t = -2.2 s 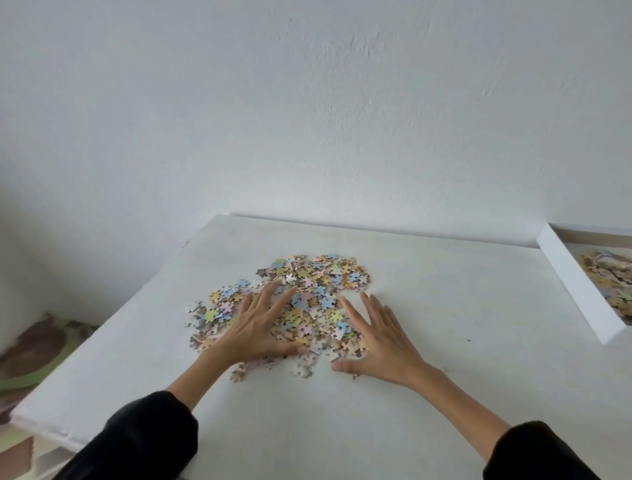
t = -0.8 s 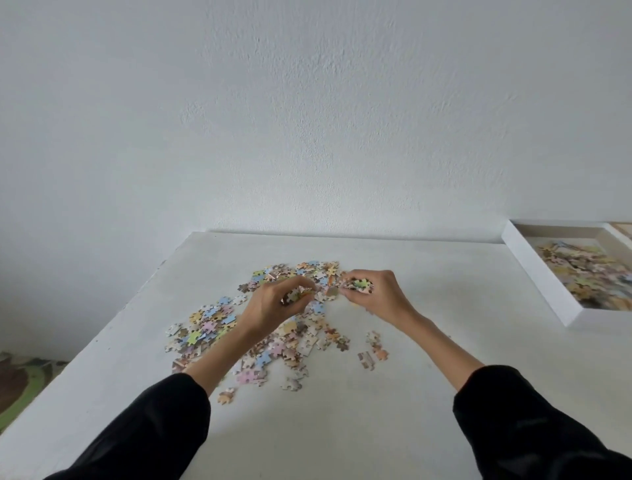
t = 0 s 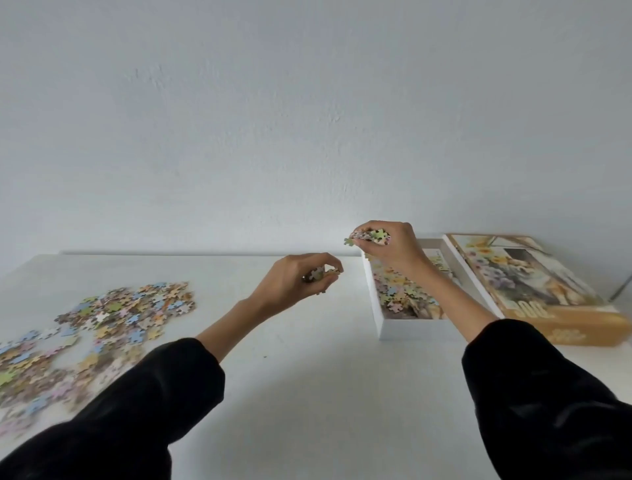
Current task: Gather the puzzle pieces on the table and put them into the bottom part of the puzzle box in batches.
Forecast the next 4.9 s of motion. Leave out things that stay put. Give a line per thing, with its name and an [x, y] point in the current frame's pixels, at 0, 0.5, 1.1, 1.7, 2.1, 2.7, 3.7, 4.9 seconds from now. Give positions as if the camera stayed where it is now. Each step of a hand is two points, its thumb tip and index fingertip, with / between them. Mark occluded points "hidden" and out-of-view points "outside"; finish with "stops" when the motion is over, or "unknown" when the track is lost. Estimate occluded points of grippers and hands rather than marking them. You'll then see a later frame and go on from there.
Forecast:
pile of loose puzzle pieces: [89, 341] [89, 341] [89, 341] [89, 341] [89, 341] [132, 340] [126, 343] [96, 350]
handful of puzzle pieces: [317, 274] [426, 275] [424, 290] hidden hidden hidden hidden hidden
handful of puzzle pieces: [370, 238] [437, 234] [426, 256] hidden hidden hidden hidden hidden
left hand: [337, 275]/[337, 270] [444, 277]/[442, 271] [447, 297]/[439, 290] [382, 285]/[386, 281] [238, 295]/[247, 290] [61, 383]/[89, 337] [85, 318]/[105, 283] [100, 327]/[109, 316]
right hand: [356, 240]/[353, 235] [422, 239]/[420, 235] [416, 257]/[412, 250] [373, 243]/[366, 234] [258, 259]/[248, 253] [141, 307]/[157, 282] [111, 303]/[128, 290] [130, 322]/[133, 311]

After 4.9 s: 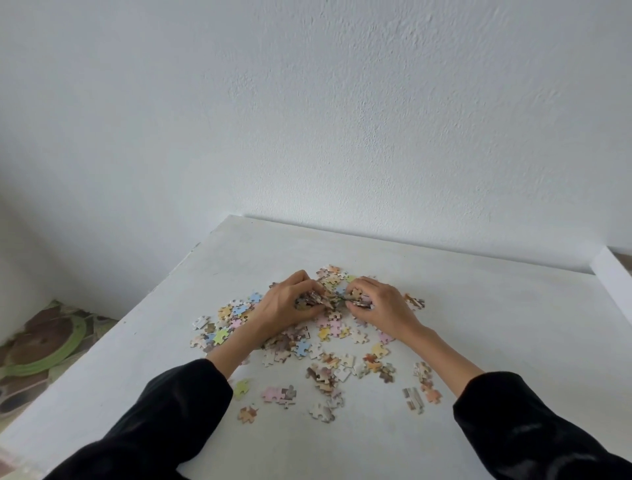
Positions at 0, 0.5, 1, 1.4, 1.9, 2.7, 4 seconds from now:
handful of puzzle pieces: [312, 300] [321, 281] [418, 288] [592, 308] outside outside hidden
handful of puzzle pieces: [357, 298] [380, 271] [476, 264] outside outside hidden hidden
left hand: [326, 307]/[325, 295] [338, 283]/[340, 272] [437, 292]/[439, 279] [612, 315]/[612, 305] outside outside [324, 312]/[318, 297]
right hand: [344, 306]/[343, 293] [364, 277]/[359, 268] [456, 266]/[451, 259] [628, 275]/[618, 264] outside outside [364, 285]/[360, 262]

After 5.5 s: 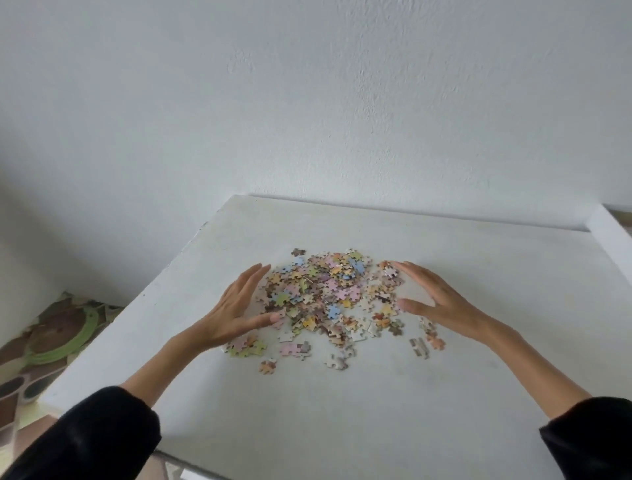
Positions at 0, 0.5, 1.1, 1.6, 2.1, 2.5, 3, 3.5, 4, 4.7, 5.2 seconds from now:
handful of puzzle pieces: hidden hidden hidden [303, 293] [311, 291] [388, 263] [631, 255] outside outside hidden hidden
handful of puzzle pieces: hidden hidden hidden [338, 277] [357, 247] [431, 219] outside outside outside hidden hidden
left hand: [280, 314]/[272, 263] [321, 365]/[299, 279] [332, 324]/[309, 252] [320, 296]/[318, 270] [329, 291]/[336, 280] [411, 264]/[421, 254] outside outside outside outside outside
right hand: [400, 304]/[391, 261] [372, 352]/[383, 279] [328, 300]/[327, 241] [323, 291]/[319, 260] [341, 255]/[337, 246] [410, 227]/[405, 218] outside/[630, 193] outside outside outside outside

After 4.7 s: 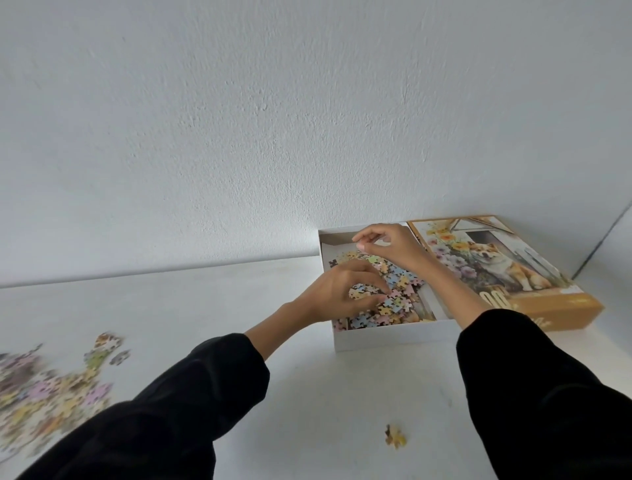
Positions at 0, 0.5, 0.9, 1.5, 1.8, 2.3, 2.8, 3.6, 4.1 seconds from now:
yellow puzzle piece: [395, 436] [395, 436] [395, 436] [395, 436] [395, 436] [375, 433] [379, 436] [91, 401] hidden
pale puzzle piece: [281, 344] [281, 344] [281, 344] [281, 344] [281, 344] [277, 349] [276, 346] [93, 370] hidden
left hand: [386, 294]/[389, 291] [251, 346]/[262, 345] [89, 410]/[120, 390] [78, 436]/[122, 390] [179, 403]/[206, 362] [255, 361]/[265, 354] [245, 367]/[252, 364] [34, 404]/[41, 398] outside
right hand: [358, 247]/[354, 243] [276, 281]/[272, 276] [167, 378]/[163, 363] [190, 408]/[191, 376] [297, 399]/[305, 364] [381, 433]/[379, 403] [377, 442]/[369, 415] [100, 407]/[83, 394] [9, 416]/[0, 404]

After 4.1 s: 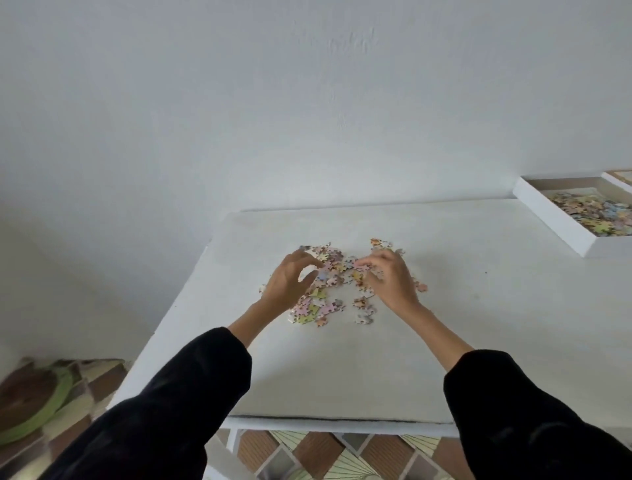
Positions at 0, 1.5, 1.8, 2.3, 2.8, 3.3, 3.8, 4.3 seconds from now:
pile of loose puzzle pieces: [334, 282] [346, 281] [345, 283] stops
left hand: [316, 271]/[320, 267] [318, 253]/[303, 236] [320, 246]/[322, 237] [339, 252]/[346, 250] [321, 347]/[321, 268] [337, 309]/[327, 255] [338, 312]/[330, 257] [338, 296]/[336, 262]
right hand: [366, 271]/[357, 264] [381, 256]/[385, 238] [379, 255]/[372, 242] [360, 260]/[355, 247] [373, 325]/[370, 254] [354, 303]/[348, 255] [352, 305]/[346, 252] [349, 288]/[344, 265]

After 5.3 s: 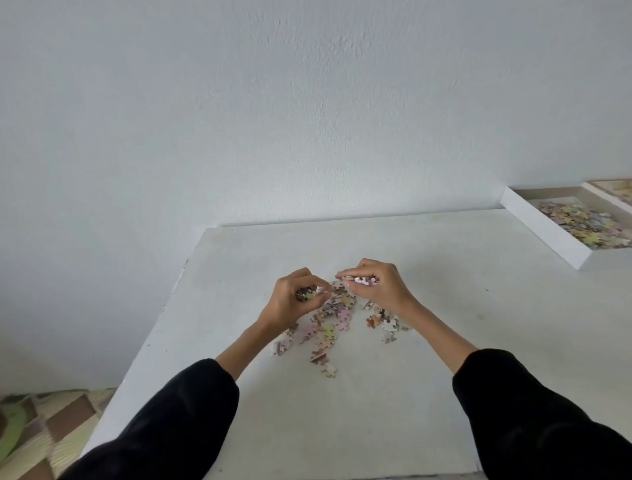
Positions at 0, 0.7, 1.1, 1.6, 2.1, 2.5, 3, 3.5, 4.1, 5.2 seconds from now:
handful of puzzle pieces: [310, 293] [370, 255] [482, 220] [600, 200] [590, 233] hidden hidden hidden hidden hidden
handful of puzzle pieces: [361, 280] [433, 229] [545, 188] [625, 176] [599, 205] hidden hidden hidden hidden hidden
left hand: [329, 294]/[331, 289] [389, 258]/[395, 253] [501, 224]/[506, 221] [624, 203]/[622, 201] [608, 237]/[599, 231] [575, 227]/[560, 216] [565, 212]/[551, 197] [586, 222]/[557, 207] [573, 222]/[552, 205] [574, 220]/[553, 213]
right hand: [344, 283]/[338, 273] [415, 231]/[407, 225] [522, 190]/[518, 183] [602, 178]/[596, 170] [587, 205]/[574, 202] [591, 206]/[576, 201] [593, 202]/[600, 222] [579, 216]/[568, 212] [576, 219]/[566, 210] [588, 215]/[574, 210]

